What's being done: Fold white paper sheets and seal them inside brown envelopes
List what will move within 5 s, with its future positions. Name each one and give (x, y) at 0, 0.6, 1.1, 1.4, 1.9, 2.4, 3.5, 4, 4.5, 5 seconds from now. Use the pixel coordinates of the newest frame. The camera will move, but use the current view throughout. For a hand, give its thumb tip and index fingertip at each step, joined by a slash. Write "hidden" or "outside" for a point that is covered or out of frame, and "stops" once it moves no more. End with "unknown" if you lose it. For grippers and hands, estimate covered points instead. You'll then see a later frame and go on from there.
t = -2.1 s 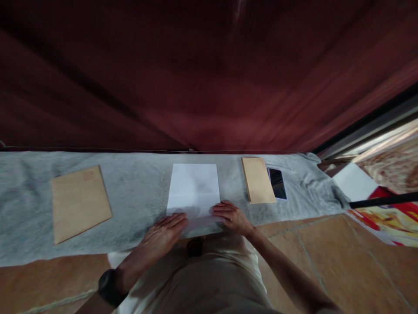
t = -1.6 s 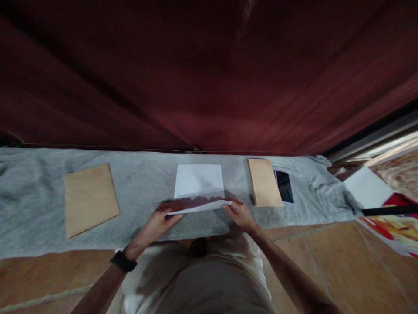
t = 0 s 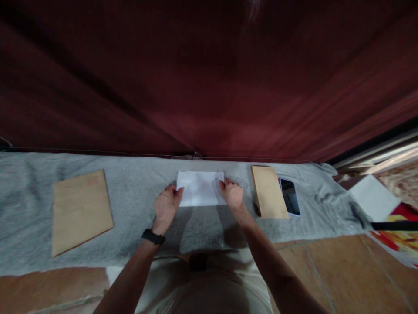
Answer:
left hand: (181, 189)/(177, 193) (181, 189)/(177, 193) (182, 189)/(177, 192) (185, 188)/(181, 183) (200, 188)/(198, 177) (194, 188)/(190, 176) (193, 185)/(190, 173) (178, 191)/(172, 180) (182, 195)/(177, 187) (183, 193)/(178, 197)
right hand: (221, 183)/(224, 185) (223, 182)/(226, 180) (200, 193)/(204, 181) (200, 193)/(204, 181) (203, 193)/(204, 182) (208, 186)/(212, 175) (211, 186)/(215, 175) (210, 186)/(215, 175) (204, 188)/(208, 176) (215, 194)/(217, 183)

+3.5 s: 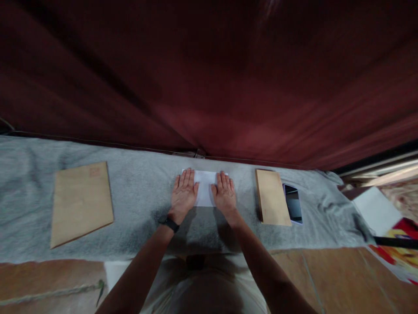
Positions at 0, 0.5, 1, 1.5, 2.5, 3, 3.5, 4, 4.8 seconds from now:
white paper sheet: (204, 188) (204, 188) (203, 187) (203, 187) (205, 194) (202, 194) stops
left hand: (196, 184)/(194, 171) (181, 189)/(176, 177) (185, 193)/(180, 184) (186, 192)/(180, 195) (189, 198)/(184, 185) (183, 196)/(178, 183) (210, 197)/(212, 187) (206, 189)/(208, 177) (203, 225)/(208, 212)
right hand: (214, 186)/(218, 175) (213, 186)/(218, 175) (207, 188)/(212, 176) (217, 195)/(221, 184) (233, 201)/(234, 197) (203, 208)/(200, 195) (202, 213)/(200, 202) (207, 228)/(201, 216) (204, 197)/(198, 189)

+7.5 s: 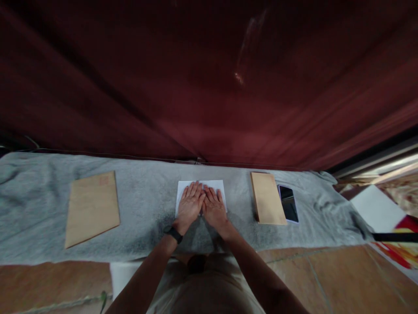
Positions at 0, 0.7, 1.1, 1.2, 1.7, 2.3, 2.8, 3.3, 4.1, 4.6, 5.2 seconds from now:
left hand: (203, 196)/(203, 185) (201, 199)/(204, 187) (191, 200)/(187, 187) (188, 200)/(182, 187) (188, 200)/(184, 187) (184, 198)/(181, 188) (191, 199)/(192, 189) (201, 202)/(201, 189) (202, 199)/(204, 188) (204, 202)/(206, 192) (201, 215)/(201, 201)
right hand: (203, 202)/(201, 192) (205, 194)/(204, 186) (211, 197)/(214, 186) (213, 198)/(216, 186) (214, 198)/(217, 187) (218, 202)/(221, 191) (205, 204)/(205, 193) (216, 208)/(219, 195) (208, 219)/(203, 209) (211, 223)/(204, 216) (209, 200)/(209, 189)

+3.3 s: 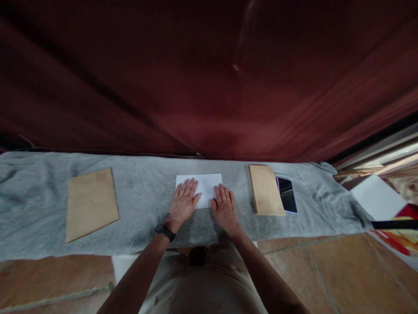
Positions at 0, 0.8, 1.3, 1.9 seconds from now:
left hand: (198, 196)/(197, 183) (199, 192)/(200, 182) (201, 196)/(203, 186) (199, 209)/(198, 194)
right hand: (213, 201)/(216, 189) (205, 212)/(200, 203) (208, 216)/(201, 209) (206, 193)/(206, 183)

